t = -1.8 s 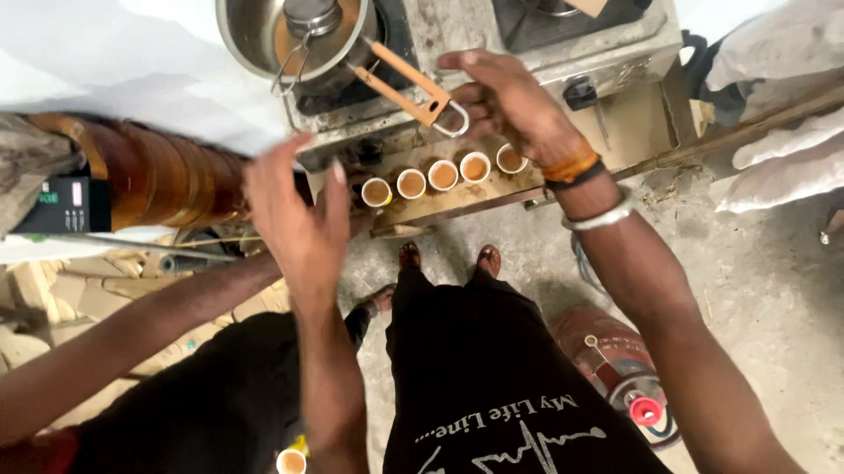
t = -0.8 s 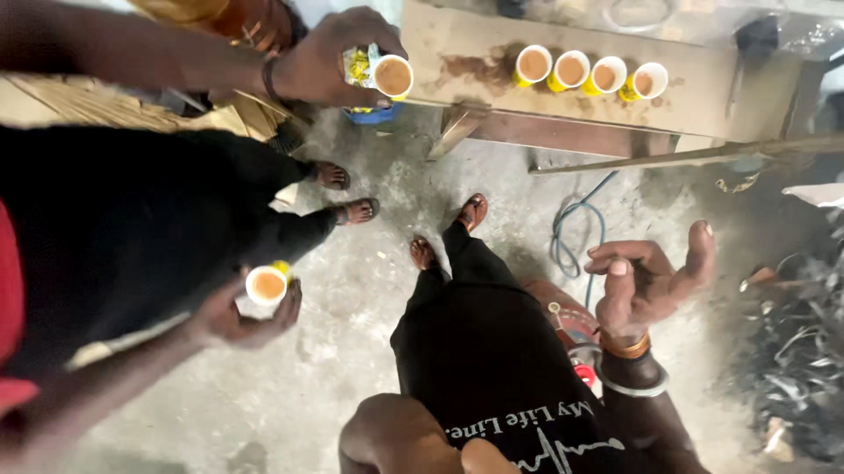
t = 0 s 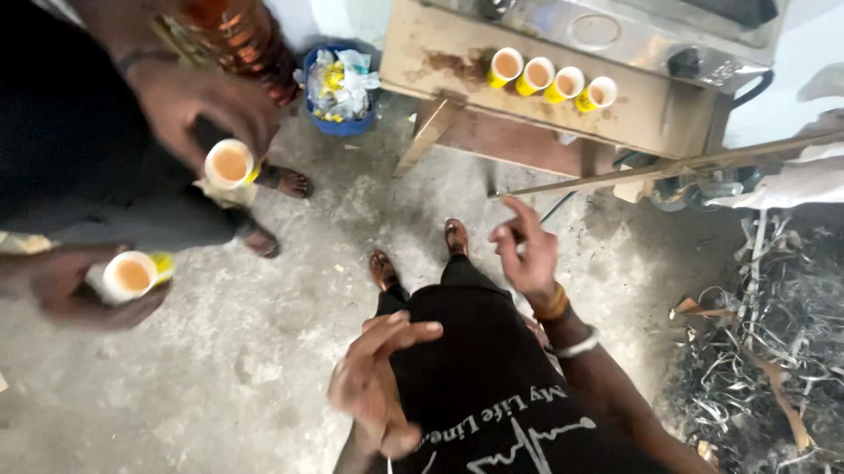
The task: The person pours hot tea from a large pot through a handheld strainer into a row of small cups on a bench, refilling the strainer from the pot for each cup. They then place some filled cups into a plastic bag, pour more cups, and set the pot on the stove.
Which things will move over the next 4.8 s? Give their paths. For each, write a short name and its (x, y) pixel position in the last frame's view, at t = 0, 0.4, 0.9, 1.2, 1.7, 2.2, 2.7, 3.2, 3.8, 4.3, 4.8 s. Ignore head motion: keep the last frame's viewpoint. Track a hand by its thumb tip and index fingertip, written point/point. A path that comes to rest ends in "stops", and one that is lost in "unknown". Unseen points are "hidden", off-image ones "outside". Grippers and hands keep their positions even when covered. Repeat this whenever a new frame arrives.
stack of paper cups in plastic sleeve: hidden hidden hidden hidden (470, 233) (476, 273) (472, 269) (477, 303) (467, 274) (460, 284) (485, 286)
left hand: (401, 437)/(367, 348) (398, 330)/(422, 307) (427, 400)/(444, 370) (407, 361)/(421, 342) (460, 214)/(423, 190) (464, 294)/(444, 257) (449, 241)/(437, 217) (491, 312)/(471, 275) (453, 270)/(443, 247) (450, 256)/(435, 238) (466, 261)/(458, 237)
right hand: (507, 227)/(513, 198) (552, 159)/(554, 148) (552, 116)/(565, 110) (565, 137)/(569, 132) (480, 272)/(471, 237) (471, 254)/(461, 232) (466, 251)/(455, 234) (505, 312)/(489, 286) (458, 251)/(452, 216) (469, 297)/(450, 269) (477, 256)/(471, 248)

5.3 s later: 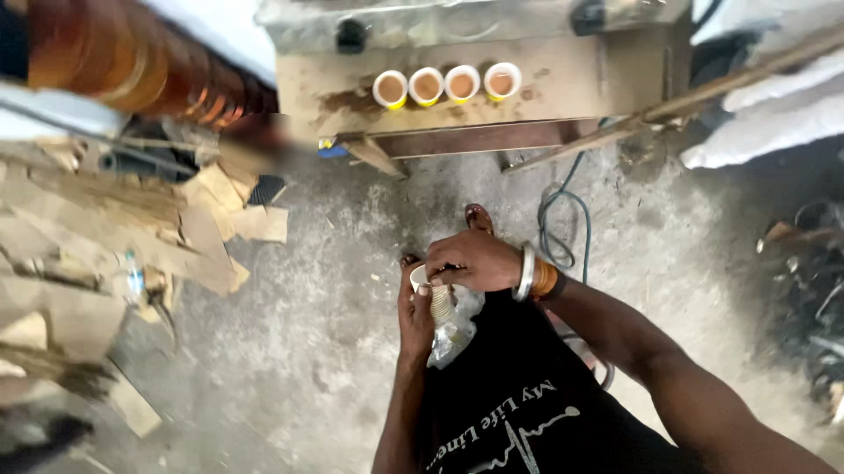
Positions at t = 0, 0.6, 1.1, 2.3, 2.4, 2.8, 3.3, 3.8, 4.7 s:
stack of paper cups in plastic sleeve: (446, 313) (427, 327) (529, 193) (532, 150) stops
yellow paper cup: hidden (511, 219) (577, 263) (424, 191) (418, 187) (563, 116) (532, 81) (518, 71) (518, 71)
left hand: (422, 284)/(429, 262) (409, 320)/(385, 289) (511, 161)/(509, 122) (439, 231)/(426, 182) (434, 223)/(427, 176) (415, 168)/(415, 133) (313, 36)/(294, 18) outside outside
right hand: (433, 280)/(432, 274) (509, 223)/(512, 217) (584, 267)/(588, 264) (437, 218)/(433, 202) (436, 214)/(431, 193) (548, 148)/(559, 135) (542, 90)/(546, 75) outside unknown

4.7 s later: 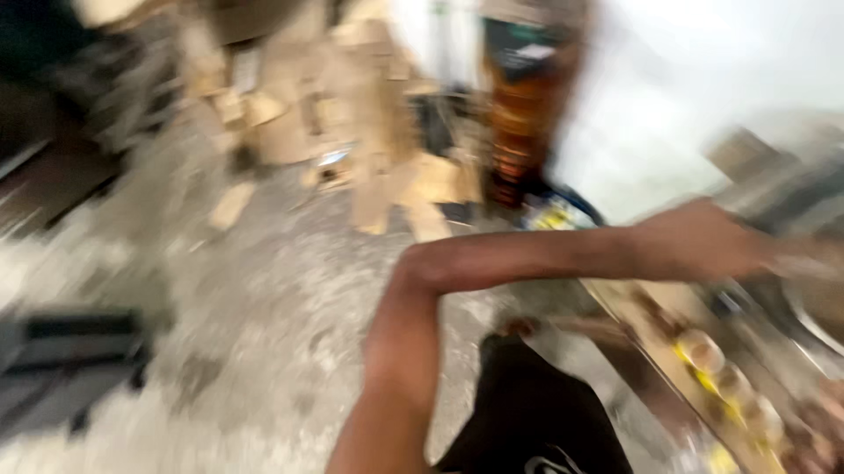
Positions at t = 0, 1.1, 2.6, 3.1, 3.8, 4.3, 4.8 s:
left hand: (762, 262)/(805, 241) outside outside outside outside outside outside

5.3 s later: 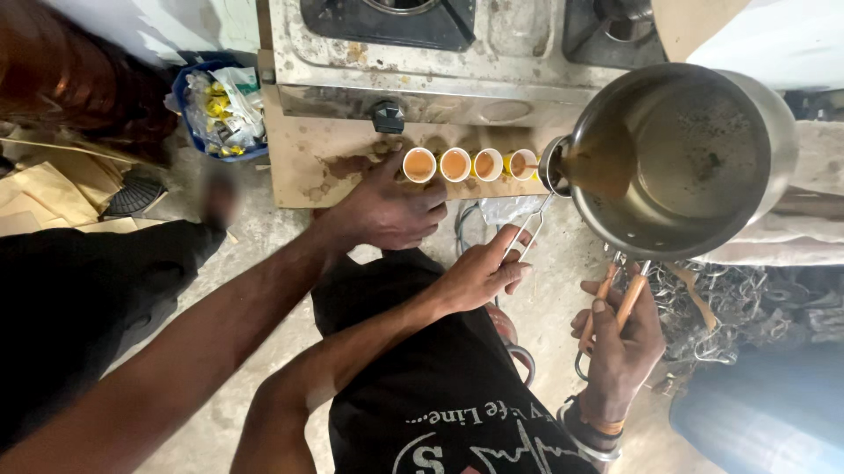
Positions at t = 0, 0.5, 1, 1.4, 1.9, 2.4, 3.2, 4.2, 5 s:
steel saucepan with orange handle: (681, 161) (696, 157) (679, 155) (658, 155) (669, 151) (688, 141) (665, 147) (632, 152) (665, 125)
metal tea strainer: (559, 166) (564, 162) (555, 166) (533, 167) (532, 164) (543, 163) (533, 166) (498, 165) (516, 160)
left hand: (528, 266)/(529, 242) (527, 262)/(527, 239) (523, 266)/(523, 243) (505, 273)/(505, 246) (504, 273)/(503, 243) (505, 275)/(506, 247) (496, 271)/(497, 245) (481, 278)/(479, 253) (486, 277)/(484, 252)
right hand: (599, 305)/(631, 264) (609, 301)/(636, 263) (598, 303)/(625, 261) (581, 301)/(609, 259) (584, 300)/(616, 260) (595, 300)/(623, 257) (585, 297)/(608, 256) (563, 297)/(586, 263) (589, 289)/(607, 241)

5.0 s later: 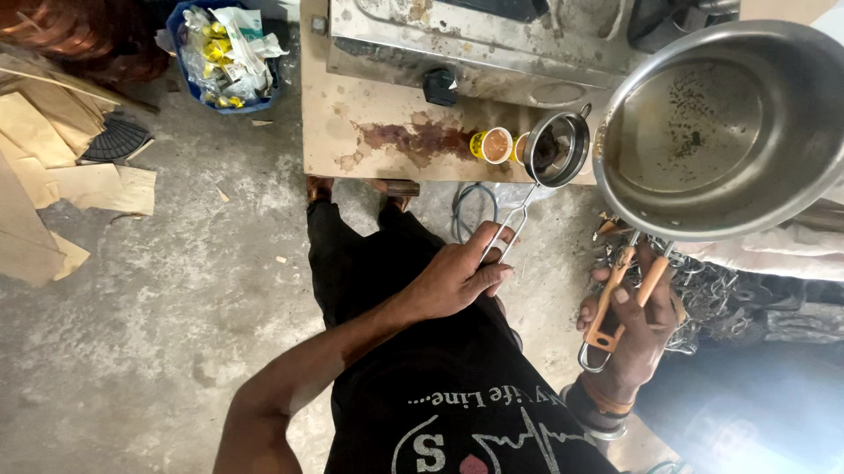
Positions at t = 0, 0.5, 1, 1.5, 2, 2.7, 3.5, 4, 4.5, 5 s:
steel saucepan with orange handle: (723, 129) (712, 127) (715, 128) (689, 144) (686, 152) (721, 132) (616, 138) (600, 119) (620, 161) (682, 189)
metal tea strainer: (557, 149) (542, 147) (547, 147) (539, 148) (545, 149) (556, 148) (481, 156) (474, 137) (524, 160) (553, 156)
left hand: (511, 267)/(509, 241) (504, 265)/(504, 237) (503, 263)/(503, 236) (506, 264)/(504, 236) (514, 267)/(511, 239) (514, 270)/(513, 240) (444, 266)/(452, 241) (423, 237)/(431, 215) (476, 260)/(483, 238) (505, 259)/(509, 237)
right hand: (617, 288)/(638, 242) (616, 289)/(637, 245) (613, 290)/(638, 247) (590, 292)/(624, 252) (599, 288)/(631, 255) (608, 290)/(642, 243) (544, 296)/(561, 260) (516, 282)/(555, 251) (550, 297)/(585, 266) (588, 291)/(618, 273)

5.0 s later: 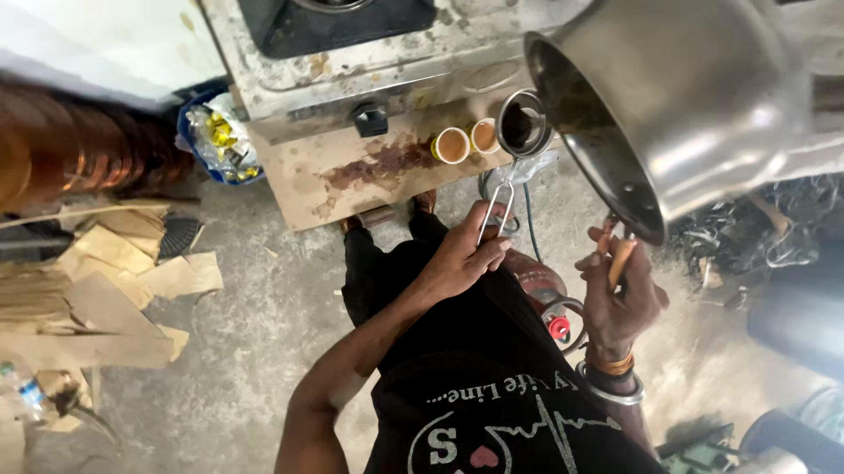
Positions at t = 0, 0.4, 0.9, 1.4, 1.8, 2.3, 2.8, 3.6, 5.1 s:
steel saucepan with orange handle: (666, 112) (703, 121) (696, 119) (744, 145) (744, 138) (727, 125) (651, 78) (711, 96) (651, 113)
metal tea strainer: (524, 124) (528, 119) (535, 122) (539, 124) (540, 121) (540, 117) (538, 119) (517, 119) (485, 135)
left hand: (509, 241)/(508, 217) (512, 237)/(511, 214) (515, 241)/(513, 216) (517, 243)/(516, 219) (519, 238)/(515, 213) (520, 236)/(516, 211) (519, 234)/(519, 213) (500, 231)/(501, 212) (482, 236)/(484, 221)
right hand: (601, 248)/(626, 221) (625, 246)/(636, 231) (627, 244)/(628, 234) (658, 252)/(659, 247) (651, 249)/(661, 241) (625, 239)/(638, 221) (603, 224)/(602, 218) (663, 245)/(686, 195) (623, 258)/(622, 219)

